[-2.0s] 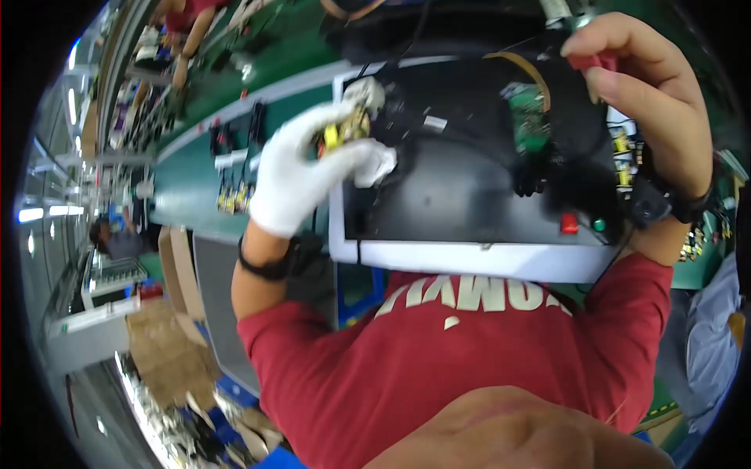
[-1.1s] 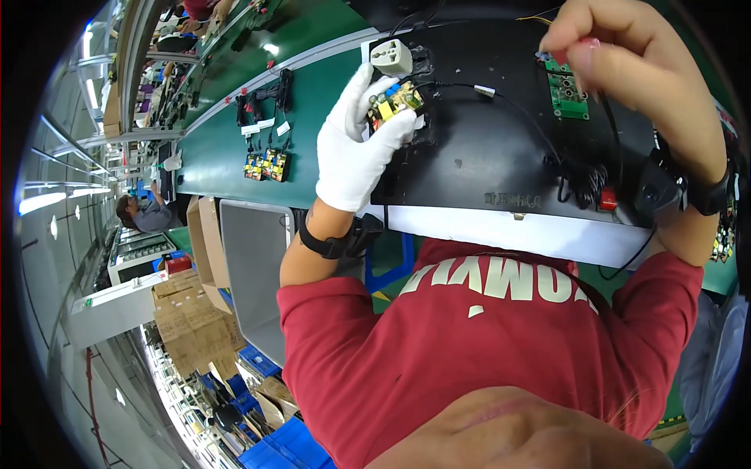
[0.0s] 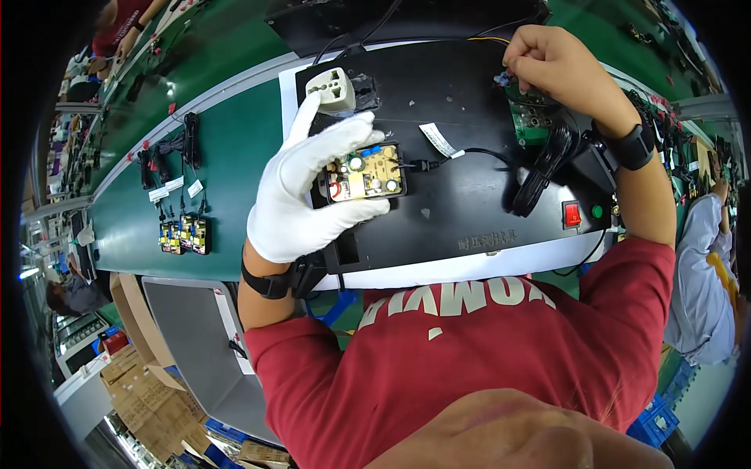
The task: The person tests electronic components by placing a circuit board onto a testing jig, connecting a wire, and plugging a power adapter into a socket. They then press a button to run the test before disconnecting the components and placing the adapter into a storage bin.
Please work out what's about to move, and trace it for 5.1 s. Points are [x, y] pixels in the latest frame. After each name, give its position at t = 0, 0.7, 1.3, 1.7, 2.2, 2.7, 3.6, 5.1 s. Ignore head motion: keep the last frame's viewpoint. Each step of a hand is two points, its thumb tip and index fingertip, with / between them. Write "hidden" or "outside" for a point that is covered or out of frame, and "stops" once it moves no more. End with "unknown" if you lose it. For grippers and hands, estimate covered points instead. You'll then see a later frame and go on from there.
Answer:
open power adapter with black cable: [364, 174] [367, 164] [370, 165] [374, 161] [370, 163] [316, 203] hidden hidden
open power adapter with black cable: hidden hidden hidden [635, 22] [635, 22] hidden hidden [482, 127]
left hand: [381, 212]/[370, 131] [386, 204]/[370, 119] [383, 204]/[369, 124] [383, 200]/[373, 119] [386, 200]/[381, 140] [377, 172]/[332, 159] [259, 13]/[255, 6] [485, 152]/[476, 117]
right hand: [517, 64]/[514, 68] [524, 61]/[505, 54] [519, 63]/[516, 64] [513, 55]/[504, 52] [498, 67]/[506, 47] unknown

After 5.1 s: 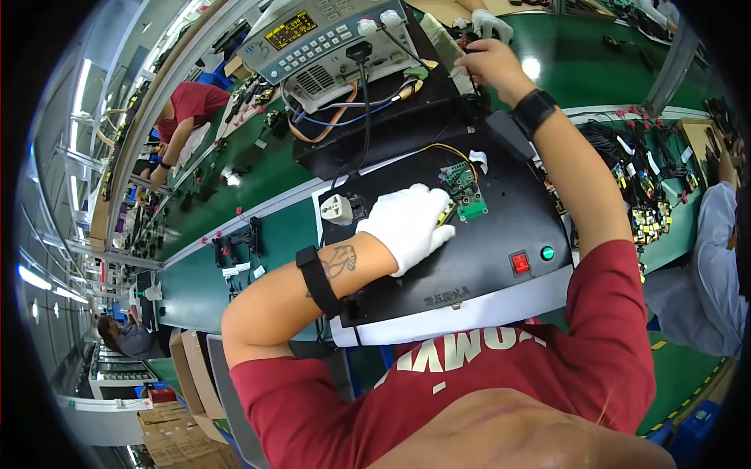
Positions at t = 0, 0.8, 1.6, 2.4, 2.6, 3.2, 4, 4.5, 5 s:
open power adapter with black cable: [445, 213] [407, 250] [328, 261] [330, 247] [344, 255] [354, 255] [363, 254] [369, 251] [372, 250]
left hand: [444, 232]/[437, 207] [405, 264]/[400, 241] [348, 268]/[334, 247] [337, 252]/[318, 220] [356, 261]/[321, 220] [365, 282]/[347, 231] [371, 278]/[353, 231] stops
right hand: [458, 59]/[458, 54] [484, 109]/[456, 78] [523, 139]/[504, 102] [497, 145]/[481, 126] [490, 144]/[474, 126] [463, 148]/[455, 145] [462, 158]/[455, 141] [451, 157]/[469, 150] [453, 157]/[471, 146]

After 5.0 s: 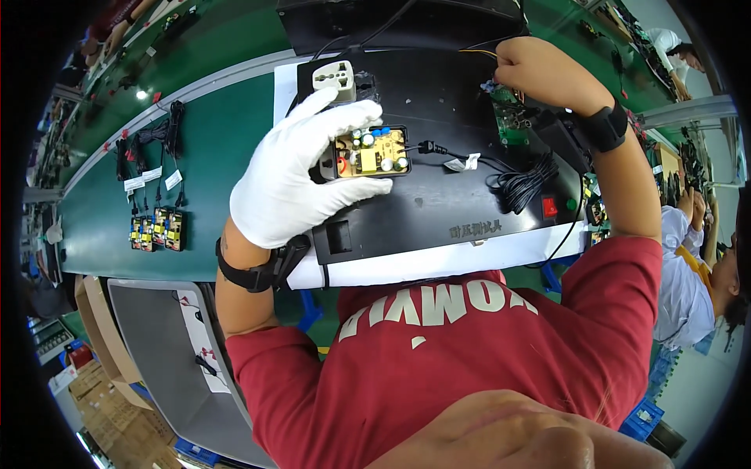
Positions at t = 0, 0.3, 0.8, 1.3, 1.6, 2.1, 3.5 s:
open power adapter with black cable: [370, 154] [371, 148] [366, 147] [383, 207] [138, 136] hidden hidden
open power adapter with black cable: hidden [589, 21] [589, 21] [589, 21] [589, 21] [589, 21] [475, 138]
left hand: [375, 188]/[372, 114] [373, 184]/[362, 119] [368, 182]/[358, 116] [393, 223]/[392, 198] [172, 124]/[150, 125] [246, 21]/[249, 19] [528, 154]/[529, 122]
right hand: [497, 74]/[516, 73] [490, 81]/[505, 61] [485, 77]/[485, 84] unknown

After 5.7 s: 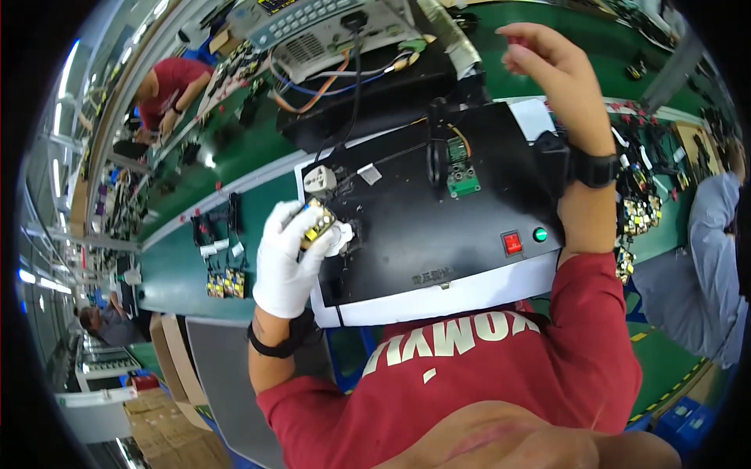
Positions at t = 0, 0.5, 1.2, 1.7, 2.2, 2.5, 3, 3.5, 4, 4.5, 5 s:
open power adapter with black cable: [317, 223] [318, 206] [327, 221] [347, 224] [376, 223] [369, 217] [354, 222] [360, 223] [355, 223] [360, 237] [191, 194]
left hand: [331, 234]/[318, 208] [325, 228]/[314, 197] [333, 239]/[311, 200] [344, 252]/[332, 201] [352, 255]/[338, 204] [351, 248]/[336, 199] [347, 251]/[329, 195] [350, 253]/[332, 199] [349, 251]/[340, 214] [361, 264]/[337, 252] [208, 185]/[204, 195]

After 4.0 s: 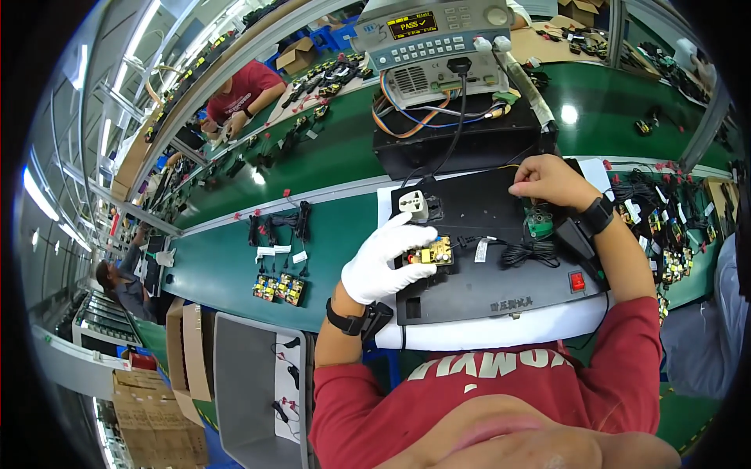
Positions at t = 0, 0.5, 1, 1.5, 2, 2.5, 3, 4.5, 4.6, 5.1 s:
open power adapter with black cable: [427, 253] [437, 274] [263, 192] hidden hidden hidden hidden hidden hidden hidden
open power adapter with black cable: [642, 127] [642, 127] [642, 127] [642, 127] [610, 107] [574, 219] [544, 258] [443, 278] [443, 275] [453, 258]
left hand: [428, 275]/[430, 238] [452, 283]/[438, 266] [285, 186]/[276, 196] [355, 137]/[349, 127] [483, 134]/[480, 102] [541, 239]/[556, 213] [528, 274]/[521, 253] [421, 248]/[419, 221] [419, 246]/[420, 219] [409, 232]/[407, 212]
right hand: [515, 187]/[521, 186] [648, 193]/[620, 119] [336, 142]/[321, 98] [612, 122]/[615, 103] [602, 108]/[609, 108] [603, 176]/[590, 158] [614, 132]/[609, 130] [606, 251]/[598, 212] [599, 289]/[599, 244] [578, 225]/[552, 213]

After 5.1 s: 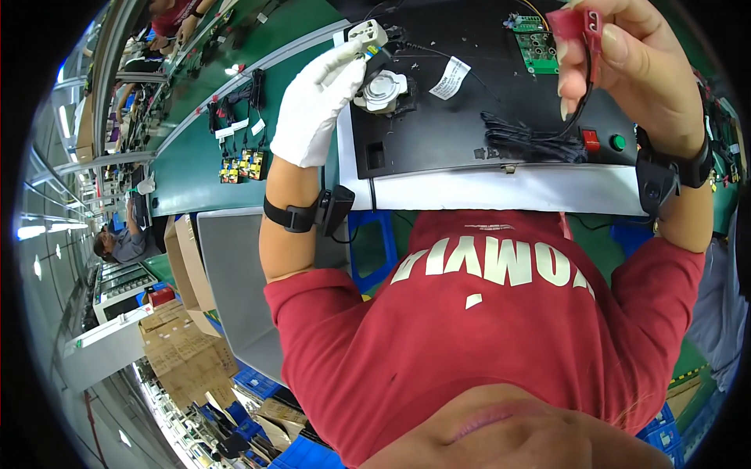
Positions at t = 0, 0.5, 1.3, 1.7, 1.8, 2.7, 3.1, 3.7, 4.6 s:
open power adapter with black cable: [373, 50] [386, 79] [392, 86] [392, 84] [392, 85] [394, 87] [390, 85] [203, 115] hidden
left hand: [361, 66]/[361, 47] [389, 106]/[381, 60] [398, 119]/[386, 68] [398, 117]/[385, 70] [398, 115]/[385, 68] [399, 115]/[387, 62] [411, 106]/[397, 66] [252, 91]/[240, 97] [293, 80]/[283, 76]
right hand: [607, 41]/[561, 15] outside [524, 11]/[530, 12] [525, 2]/[527, 14] [530, 4]/[529, 16] [523, 11]/[533, 22] outside outside [605, 4]/outside

